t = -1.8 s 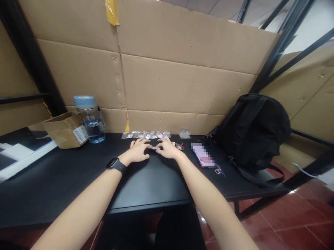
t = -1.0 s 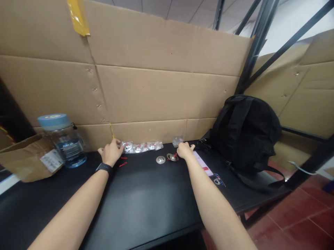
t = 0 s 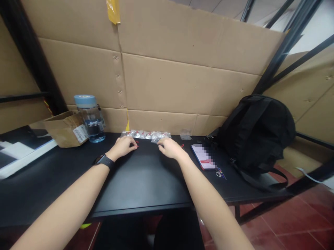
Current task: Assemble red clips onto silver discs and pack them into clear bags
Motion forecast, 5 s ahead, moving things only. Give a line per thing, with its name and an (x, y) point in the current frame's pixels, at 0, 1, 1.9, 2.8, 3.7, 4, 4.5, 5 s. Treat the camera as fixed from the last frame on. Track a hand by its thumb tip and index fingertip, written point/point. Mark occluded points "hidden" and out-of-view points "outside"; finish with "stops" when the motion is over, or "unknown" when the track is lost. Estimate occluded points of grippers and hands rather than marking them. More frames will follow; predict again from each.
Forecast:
small clear bag: (176, 139) (153, 146) (155, 148) (154, 148) (154, 150) stops
silver disc: (179, 147) (179, 146) (165, 149) (162, 149) (166, 145) (168, 148) (168, 148) (168, 151)
small red clip: (137, 147) hidden hidden hidden hidden (138, 147) (136, 146) (143, 143)
left hand: (137, 147)/(137, 148) (137, 147)/(137, 147) (146, 156)/(156, 156) (144, 157)/(158, 158) (144, 151)/(150, 151) (137, 150)/(140, 147) (136, 148)/(135, 151) (144, 143)/(143, 143)

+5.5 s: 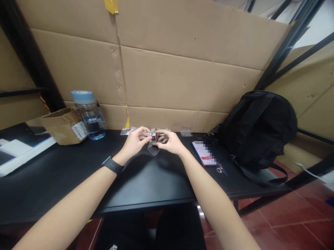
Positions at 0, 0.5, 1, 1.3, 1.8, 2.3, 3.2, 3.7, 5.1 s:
silver disc: (154, 138) (153, 138) (154, 138) (155, 138) (159, 141) (165, 156) stops
silver disc: hidden hidden hidden hidden hidden (168, 147) (170, 148) (161, 135) (153, 136)
small red clip: (151, 138) (151, 137) (151, 138) (153, 138) (157, 142) (167, 156) stops
small red clip: hidden hidden hidden hidden hidden (136, 139) (145, 138) (149, 135) (152, 136)
left hand: (153, 138)/(150, 133) (152, 137)/(151, 133) (150, 137)/(150, 131) (152, 136)/(151, 132) (153, 140)/(154, 131) (134, 141)/(136, 139) (146, 138)/(146, 139) (149, 135)/(149, 136) (151, 135)/(151, 136)
right hand: (158, 145)/(155, 133) (153, 145)/(152, 133) (153, 139)/(151, 140) (154, 138)/(154, 140) (160, 139)/(159, 141) (167, 147)/(165, 146) (170, 152)/(167, 145) (156, 138)/(158, 132) (154, 135)/(153, 137)

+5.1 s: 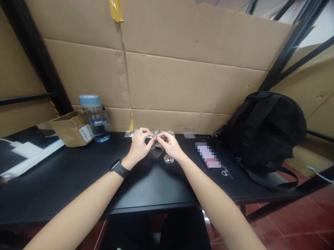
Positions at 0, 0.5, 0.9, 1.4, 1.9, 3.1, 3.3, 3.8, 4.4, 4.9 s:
small clear bag: (157, 151) (157, 151) (157, 151) (157, 151) (157, 151) (155, 151) (158, 150) (163, 148) (165, 148) (161, 145)
silver disc: (169, 158) (169, 158) (168, 159) (162, 143) (159, 143) (161, 152) (163, 152) (171, 145) (171, 144) (162, 145)
silver disc: (157, 139) (158, 141) (153, 142) (158, 142) (157, 143) (164, 151) (165, 151) (173, 145) hidden hidden
small red clip: (170, 159) (170, 159) (169, 158) (164, 142) (160, 144) (164, 152) (165, 152) (171, 145) hidden hidden
left hand: (154, 138)/(155, 138) (159, 145)/(160, 145) (152, 140)/(152, 140) (157, 142)/(157, 142) (158, 142)/(158, 143) (151, 146)/(156, 142) (149, 150)/(157, 146) (155, 153)/(162, 145) (158, 153)/(163, 146) (156, 147)/(155, 150)
right hand: (158, 138)/(157, 139) (159, 140)/(159, 142) (172, 163)/(170, 158) (163, 142)/(165, 142) (159, 149)/(158, 137) (161, 161)/(158, 150) (163, 162)/(163, 156) (170, 156)/(171, 148) (172, 149)/(169, 142) (165, 146)/(167, 148)

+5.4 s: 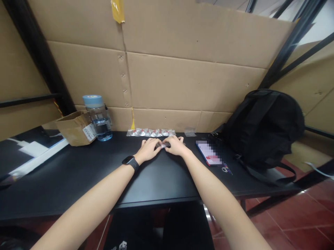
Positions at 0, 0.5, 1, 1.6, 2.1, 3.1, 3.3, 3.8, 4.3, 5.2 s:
small clear bag: (163, 145) (161, 136) (163, 134) (163, 138) stops
small clear bag: (190, 133) (190, 133) (192, 133) (162, 146) (157, 147) (158, 147) (159, 147) (160, 148) stops
silver disc: (163, 145) (161, 136) (162, 134) (163, 138) (163, 138) (163, 138) (163, 138) (163, 138) hidden hidden
silver disc: hidden hidden (179, 143) (179, 143) (179, 143) (174, 146) (177, 147) (178, 144) (169, 146) (168, 148)
small red clip: hidden hidden (181, 147) (180, 145) (178, 144) (174, 148) (177, 149) (176, 150) (169, 146) (168, 148)
left hand: (161, 148)/(161, 145) (156, 135)/(155, 129) (157, 131)/(156, 130) (157, 149)/(161, 145) (154, 152)/(156, 150) (154, 153)/(157, 150) (154, 152)/(157, 149) (156, 153)/(158, 151) (157, 158)/(162, 154) (158, 161)/(163, 155)
right hand: (166, 149)/(163, 144) (174, 135)/(175, 135) (188, 137)/(186, 138) (166, 146)/(163, 147) (178, 148)/(175, 143) (174, 150)/(169, 145) (178, 151)/(172, 147) (177, 149)/(174, 147) (169, 153)/(167, 147) (169, 156)/(167, 150)

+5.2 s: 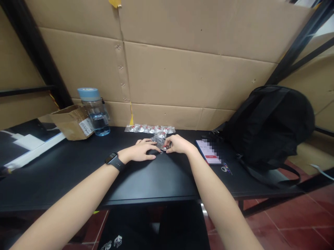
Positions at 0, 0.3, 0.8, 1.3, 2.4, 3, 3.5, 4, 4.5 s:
small clear bag: (159, 144) (160, 143) (158, 143) (161, 149) (157, 141) (155, 142) (155, 140) (155, 143) (144, 137)
silver disc: (166, 145) (166, 147) (163, 142) (162, 141) (158, 142) (155, 142) (155, 140) (156, 144) (144, 137)
small red clip: (167, 145) (166, 149) (163, 143) hidden hidden hidden (158, 141) (152, 139) (146, 138)
left hand: (155, 158)/(161, 152) (156, 158)/(161, 152) (155, 159)/(161, 154) (153, 161)/(160, 157) (152, 143)/(150, 146) (151, 142)/(149, 144) (150, 141)/(152, 132) (153, 144)/(156, 141) (148, 143)/(149, 139)
right hand: (167, 153)/(165, 148) (168, 152)/(166, 149) (163, 149)/(164, 144) (162, 145)/(163, 142) (164, 143)/(165, 145) (160, 146)/(157, 141) (161, 140)/(158, 135) (164, 144)/(162, 143) (161, 143)/(159, 140)

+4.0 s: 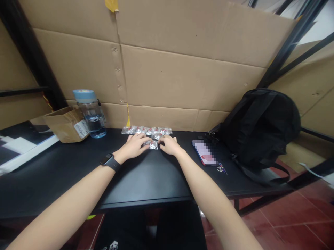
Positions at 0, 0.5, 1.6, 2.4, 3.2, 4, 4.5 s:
small clear bag: (151, 144) (141, 138) (141, 135) stops
silver disc: (153, 145) (141, 138) (141, 135) stops
small red clip: (148, 141) (143, 139) hidden (143, 136) stops
left hand: (150, 146)/(152, 142) (145, 144)/(146, 140) (137, 138)/(134, 129) unknown
right hand: (161, 145)/(158, 145) (157, 144)/(155, 141) (167, 141)/(172, 133) (171, 139)/(177, 134) (170, 139)/(176, 134) (161, 142)/(157, 134) (159, 144)/(157, 135)

